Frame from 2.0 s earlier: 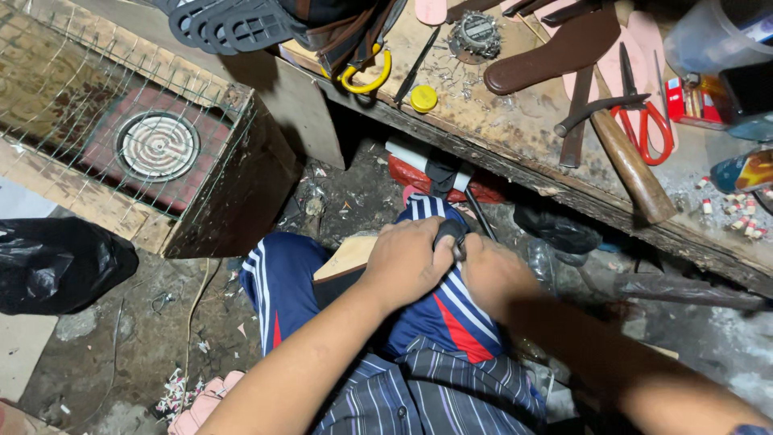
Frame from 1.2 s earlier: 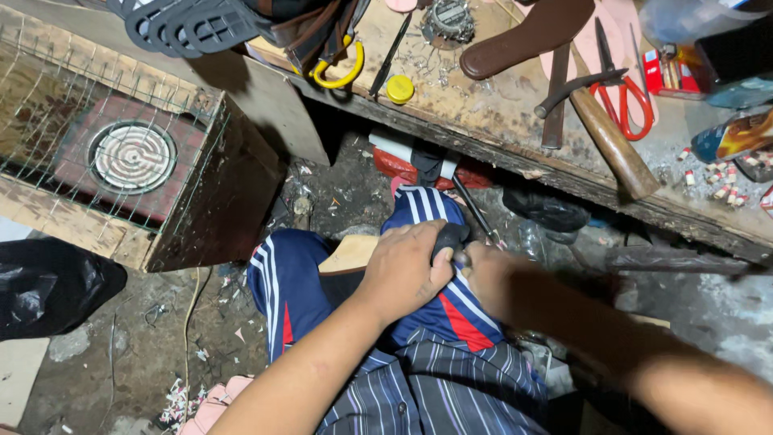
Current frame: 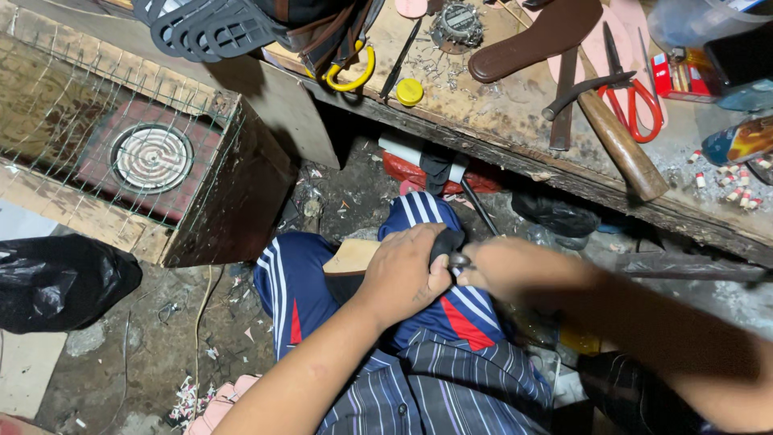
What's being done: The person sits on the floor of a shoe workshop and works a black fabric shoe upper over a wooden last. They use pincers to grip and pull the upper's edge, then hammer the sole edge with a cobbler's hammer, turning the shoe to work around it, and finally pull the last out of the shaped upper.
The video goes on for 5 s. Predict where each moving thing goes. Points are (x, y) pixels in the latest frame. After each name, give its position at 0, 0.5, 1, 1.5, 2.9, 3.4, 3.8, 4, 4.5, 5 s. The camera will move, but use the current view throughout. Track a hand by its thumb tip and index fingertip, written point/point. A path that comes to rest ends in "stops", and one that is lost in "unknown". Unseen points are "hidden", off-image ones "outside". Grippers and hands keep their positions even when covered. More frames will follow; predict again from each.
black shoe upper on wooden last: (372, 261) (368, 262) (362, 260) (364, 261) (376, 272) (384, 273) (383, 273) (382, 278) (329, 258) (275, 260)
metal pincers: (461, 262) (458, 259) (440, 256) (454, 262) (446, 342) (446, 342) (446, 342) (446, 342) (446, 342) (460, 333)
wooden-handled cobbler's hammer: (614, 133) (614, 133) (614, 133) (614, 133) (470, 218) (412, 217) (410, 215) (402, 253) (617, 119) (615, 141)
left hand: (442, 264)/(441, 227) (438, 258)/(437, 227) (429, 245)/(430, 222) (428, 259)/(430, 226) (340, 188)/(389, 209) (349, 185)/(391, 206) (344, 181)/(400, 205) (333, 182)/(392, 201) (314, 217)/(305, 181) (272, 244)/(254, 210)
right hand: (459, 286)/(470, 278) (455, 286)/(457, 267) (451, 260)/(464, 252) (441, 298)/(458, 295) (480, 250)/(484, 229) (438, 259)/(450, 251) (447, 255)/(460, 247) (432, 274)/(450, 260) (604, 159)/(637, 130) (459, 341)/(455, 299)

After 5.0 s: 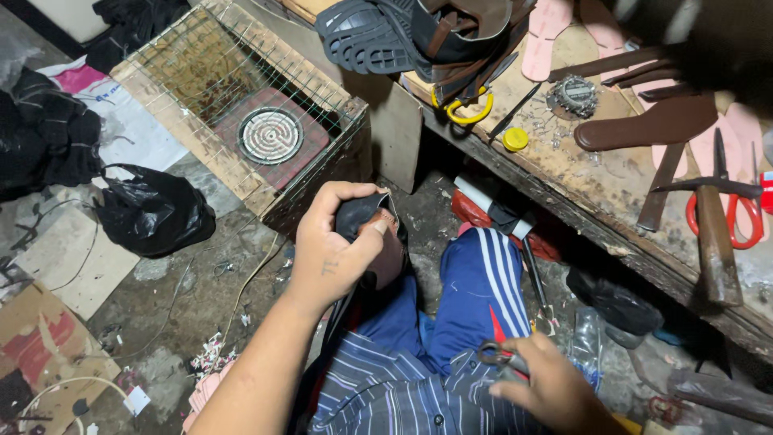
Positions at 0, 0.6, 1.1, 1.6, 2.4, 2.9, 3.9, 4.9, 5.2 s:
black shoe upper on wooden last: (377, 239) (398, 278) (400, 262) (378, 240) (419, 237) (427, 235) (394, 245) (389, 231) (390, 248)
metal pincers: (512, 361) (441, 323) (436, 281) (431, 285) (438, 247) (446, 238) (425, 281) (408, 255) (418, 288)
left hand: (380, 225)/(375, 194) (421, 299)/(419, 256) (423, 272)/(418, 239) (392, 244)/(382, 207) (425, 255)/(418, 208) (433, 253)/(430, 209) (402, 249)/(407, 225) (396, 237)/(385, 208) (395, 252)/(405, 228)
right hand: (496, 380)/(501, 341) (449, 328)/(423, 323) (427, 275)/(429, 267) (425, 305)/(412, 286) (457, 272)/(466, 253) (451, 270)/(465, 257) (418, 313)/(430, 306) (411, 265)/(428, 254) (404, 318)/(411, 318)

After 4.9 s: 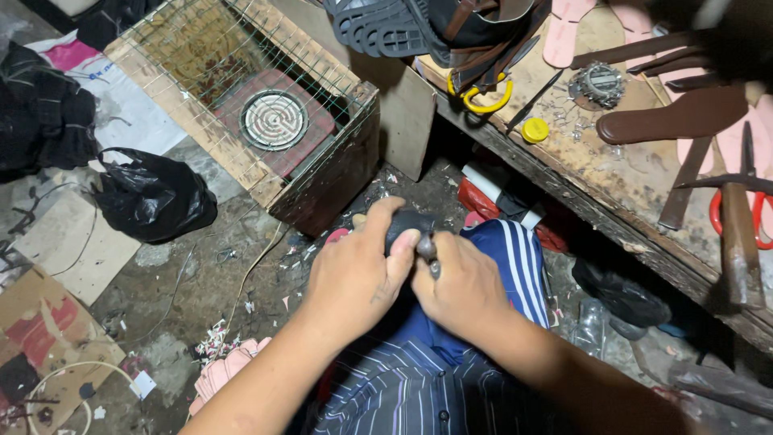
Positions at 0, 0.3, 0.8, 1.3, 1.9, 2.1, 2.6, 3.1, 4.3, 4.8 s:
black shoe upper on wooden last: (405, 228) (407, 247) (436, 253) (409, 232) (459, 278) (443, 274) (460, 286) (442, 281) (434, 275) (434, 270)
metal pincers: (431, 260) (441, 292) (462, 273) (440, 263) (472, 316) (464, 317) (489, 314) (451, 323) (436, 325) (457, 311)
left hand: (412, 235)/(400, 204) (413, 252)/(421, 227) (435, 264)/(437, 235) (415, 240)/(418, 213) (456, 283)/(468, 257) (447, 280)/(454, 260) (466, 302)/(467, 270) (445, 286)/(454, 266) (429, 282)/(437, 262) (428, 280)/(432, 255)
right hand: (424, 262)/(442, 251) (418, 316)/(423, 316) (455, 300)/(462, 275) (427, 263)/(443, 258) (468, 345)/(478, 325) (461, 346)/(463, 323) (472, 327)/(476, 311) (442, 352)/(446, 322) (426, 347)/(425, 322) (432, 317)/(428, 309)

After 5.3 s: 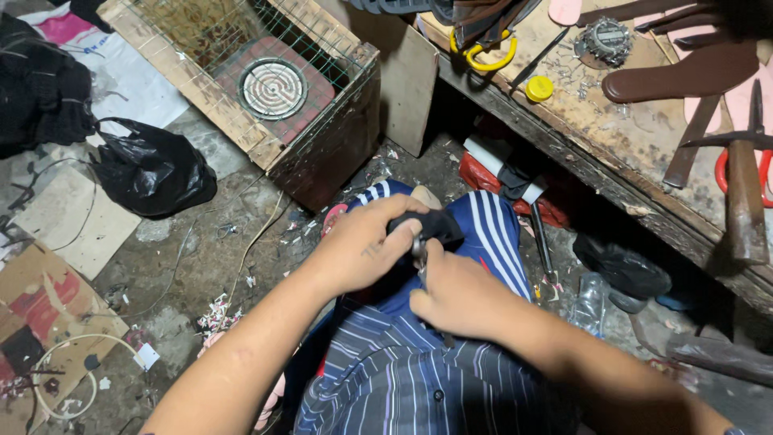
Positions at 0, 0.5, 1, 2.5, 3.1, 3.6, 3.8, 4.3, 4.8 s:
black shoe upper on wooden last: (423, 226) (424, 220) (415, 219) (419, 218) (416, 217) (412, 214) stops
metal pincers: (422, 263) (446, 268) (406, 260) (439, 267) (432, 254) (409, 234) (416, 263) (405, 237) (410, 252)
left hand: (413, 227)/(422, 212) (414, 232)/(418, 214) (399, 220)/(399, 208) (406, 231)/(409, 208) (405, 222)/(400, 207) (399, 215)/(383, 206) (402, 215)/(382, 204) (398, 220)/(377, 212) (393, 209)/(373, 199)
right hand: (423, 296)/(434, 267) (418, 278)/(413, 272) (399, 280)/(405, 265) (412, 277)/(408, 280) (412, 270)/(416, 267) (411, 257)/(422, 248) (408, 262)/(394, 252) (412, 240)/(425, 233) (409, 275)/(416, 229)

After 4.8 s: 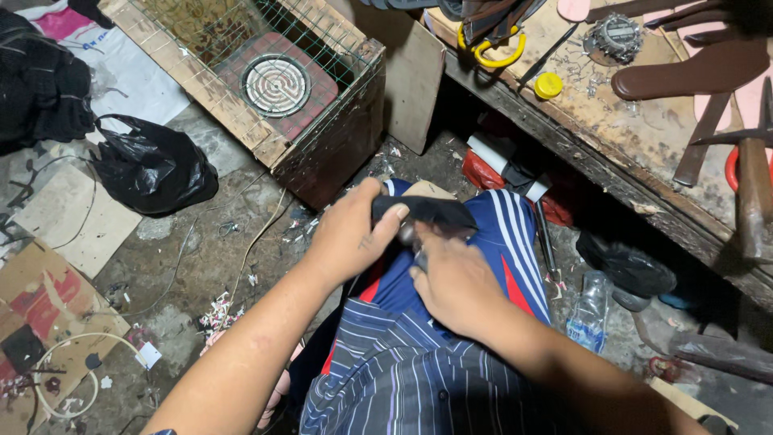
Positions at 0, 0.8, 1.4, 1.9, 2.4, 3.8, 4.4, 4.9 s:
black shoe upper on wooden last: (417, 211) (414, 212) (417, 215) (422, 218) (413, 225) (456, 253) stops
metal pincers: (418, 251) (417, 245) (415, 265) (411, 262) (519, 332) (553, 333) stops
wooden-handled cobbler's hammer: (754, 191) (754, 191) (754, 191) (754, 191) (754, 191) (585, 192) (527, 190) (632, 181)
left hand: (400, 208)/(379, 197) (401, 217)/(370, 210) (400, 221)/(368, 213) (413, 220)/(370, 222) (411, 240)/(381, 220) (469, 157)/(489, 187) (461, 149)/(486, 188) (456, 146)/(486, 190)
right hand: (415, 275)/(422, 227) (422, 250)/(427, 232) (408, 262)/(390, 268) (416, 284)/(421, 261) (524, 353)/(509, 303) (574, 252)/(570, 238) (539, 246)/(538, 235) (575, 212)/(564, 200)

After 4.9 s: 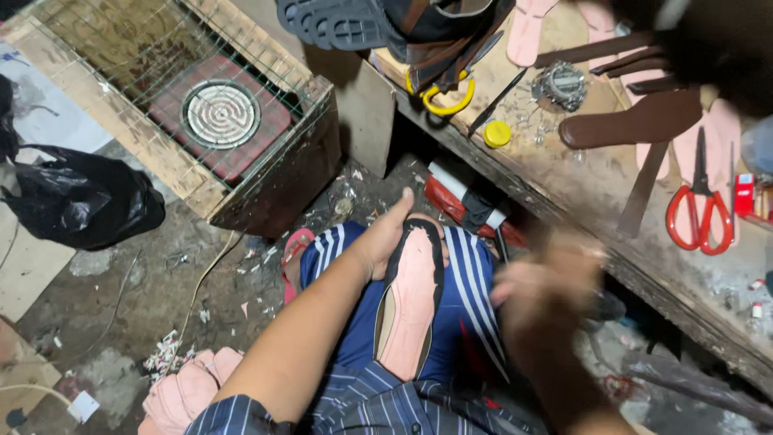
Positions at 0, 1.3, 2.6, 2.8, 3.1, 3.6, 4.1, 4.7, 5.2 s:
black shoe upper on wooden last: (409, 297) (353, 272) (407, 275) (407, 273) (416, 277) (419, 269) (415, 283) (392, 300) (370, 302)
wooden-handled cobbler's hammer: (568, 260) (484, 303) (517, 331) (689, 390) (558, 322) (588, 295) (587, 333) (546, 334) (488, 330)
left hand: (407, 188)/(438, 234) (374, 294)/(374, 252) (427, 268)/(421, 262) (423, 264)/(414, 259) (425, 273)/(410, 242) (424, 266)/(400, 249) (450, 305)/(454, 266) (404, 320)/(410, 279) (374, 319)/(381, 279)
right hand: (521, 267)/(511, 252) (474, 319)/(481, 276) (528, 362)/(529, 346) (592, 366)/(575, 360) (533, 340)/(535, 334) (549, 327)/(547, 335) (548, 339)/(551, 317) (527, 359)/(544, 325) (494, 335)/(491, 276)

